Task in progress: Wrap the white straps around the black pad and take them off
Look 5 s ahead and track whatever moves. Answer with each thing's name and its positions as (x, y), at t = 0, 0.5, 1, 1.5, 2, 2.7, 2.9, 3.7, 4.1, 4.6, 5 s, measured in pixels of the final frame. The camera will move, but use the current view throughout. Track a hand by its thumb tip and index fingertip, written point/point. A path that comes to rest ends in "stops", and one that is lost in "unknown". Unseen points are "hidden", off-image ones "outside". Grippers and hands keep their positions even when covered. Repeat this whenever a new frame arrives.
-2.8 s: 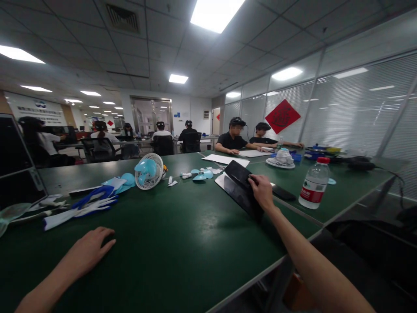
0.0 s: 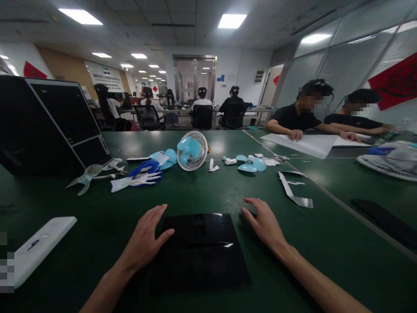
silver strip with white straps: (286, 185) (286, 185) (286, 183) (307, 176) (241, 187) (208, 243) (202, 262) (200, 261) (199, 259) (198, 264) (196, 263)
left hand: (169, 230)/(166, 206) (172, 237)/(171, 211) (175, 245)/(172, 217) (172, 243)/(171, 217) (169, 219)/(175, 202) (177, 261)/(180, 249) (176, 277)/(175, 271) (174, 274)/(172, 271) (173, 271)/(171, 267) (178, 280)/(187, 283) (181, 281)/(196, 275)
right hand: (245, 208)/(244, 201) (241, 213)/(239, 206) (281, 197)/(287, 191) (327, 189)/(323, 190) (290, 222)/(282, 218) (250, 261)/(247, 262) (242, 278)/(240, 275) (234, 271)/(233, 265) (233, 272)/(233, 264) (221, 288)/(205, 282) (213, 289)/(195, 280)

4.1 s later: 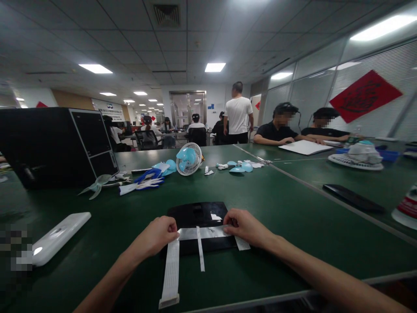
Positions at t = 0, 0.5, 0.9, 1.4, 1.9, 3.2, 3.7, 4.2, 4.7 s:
silver strip with white straps: (199, 233) (199, 232) (197, 233) (199, 233) (199, 232) (200, 231) (201, 231) (200, 231) (297, 198)
left hand: (179, 234)/(177, 235) (183, 236)/(191, 240) (185, 236)/(197, 235) (185, 236)/(199, 235) (185, 236)/(199, 235) (177, 242)/(185, 245) (177, 243)/(182, 247) (179, 239)/(183, 245) (162, 218)/(164, 217)
right hand: (225, 229)/(226, 227) (216, 234)/(203, 234) (210, 237)/(196, 237) (213, 249)/(198, 247) (215, 258)/(197, 255) (236, 237)/(229, 244) (236, 236)/(231, 241) (218, 216)/(218, 217) (197, 215)/(195, 209)

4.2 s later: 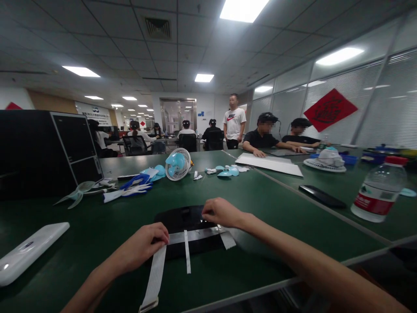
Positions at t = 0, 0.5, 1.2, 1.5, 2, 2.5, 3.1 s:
black glossy pad: (188, 231) (186, 234) (266, 195) (289, 203) stops
silver strip with white straps: (188, 236) (276, 198) (276, 198) (276, 198) (276, 198) (276, 198) (262, 176)
left hand: (165, 242)/(169, 248) (149, 222)/(151, 222) (148, 229)/(147, 229) (148, 231)/(147, 230) (150, 235)/(149, 232) (151, 237)/(150, 231) (153, 226)/(152, 219)
right hand: (204, 217)/(204, 218) (184, 218)/(182, 212) (265, 186)/(266, 188) (291, 195)/(296, 195) (288, 196)/(300, 202) (290, 211)/(301, 213) (282, 186)/(281, 177)

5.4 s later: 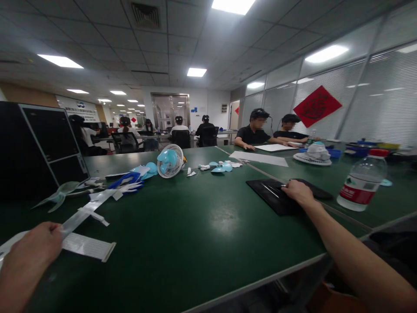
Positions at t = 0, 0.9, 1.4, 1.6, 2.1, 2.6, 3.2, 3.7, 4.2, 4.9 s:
black glossy pad: (278, 195) (239, 203) (190, 231) (188, 232) (185, 231) (183, 225) stops
silver strip with white straps: (89, 209) (82, 207) (77, 206) (79, 204) (81, 203) (103, 194) (171, 203) (180, 226) (180, 229) (180, 230)
right hand: (282, 188)/(287, 191) (240, 189)/(240, 190) (189, 213)/(186, 210) (185, 213)/(181, 210) (183, 212)/(179, 209) (181, 208)/(177, 206) (204, 199)/(205, 204) (212, 218)/(214, 221) (211, 222)/(211, 223) (211, 221)/(211, 220)

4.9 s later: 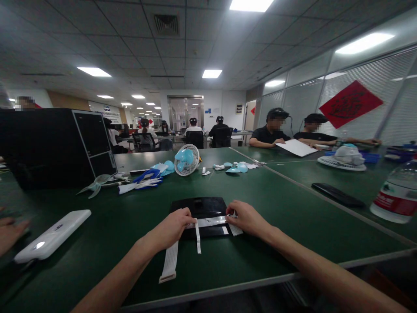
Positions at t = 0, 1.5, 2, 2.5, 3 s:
left hand: (191, 224)/(200, 224) (194, 224)/(198, 229) (196, 226)/(197, 232) (193, 223)/(198, 227) (155, 208)/(156, 206)
right hand: (227, 217)/(227, 216) (204, 260)/(195, 240) (199, 256)/(195, 247) (206, 239)/(199, 236) (219, 209)/(217, 209)

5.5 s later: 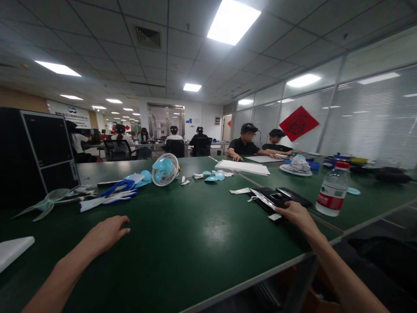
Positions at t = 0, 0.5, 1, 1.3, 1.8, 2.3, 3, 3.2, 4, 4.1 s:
black glossy pad: (274, 202) (274, 202) (274, 202) (273, 202) (248, 188) (176, 229) (173, 228) stops
silver strip with white straps: (263, 199) (260, 195) (230, 194) (230, 197) (230, 197) (230, 197) (228, 193) (228, 191) (194, 178) (185, 188)
left hand: (128, 230)/(127, 224) (130, 229)/(129, 223) (135, 212)/(134, 208) (132, 216)/(132, 215) (137, 210)/(138, 208) (161, 224)/(159, 206) (160, 226)/(161, 210) (161, 226)/(161, 210) (139, 187)/(142, 183) (137, 185)/(145, 188)
right hand: (274, 208)/(283, 205) (267, 194)/(267, 193) (238, 197)/(237, 195) (275, 193)/(278, 193) (255, 177)/(256, 174) (175, 213)/(172, 211) (230, 199)/(232, 196) (233, 198)/(233, 197) (211, 182)/(211, 184) (202, 190)/(202, 191)

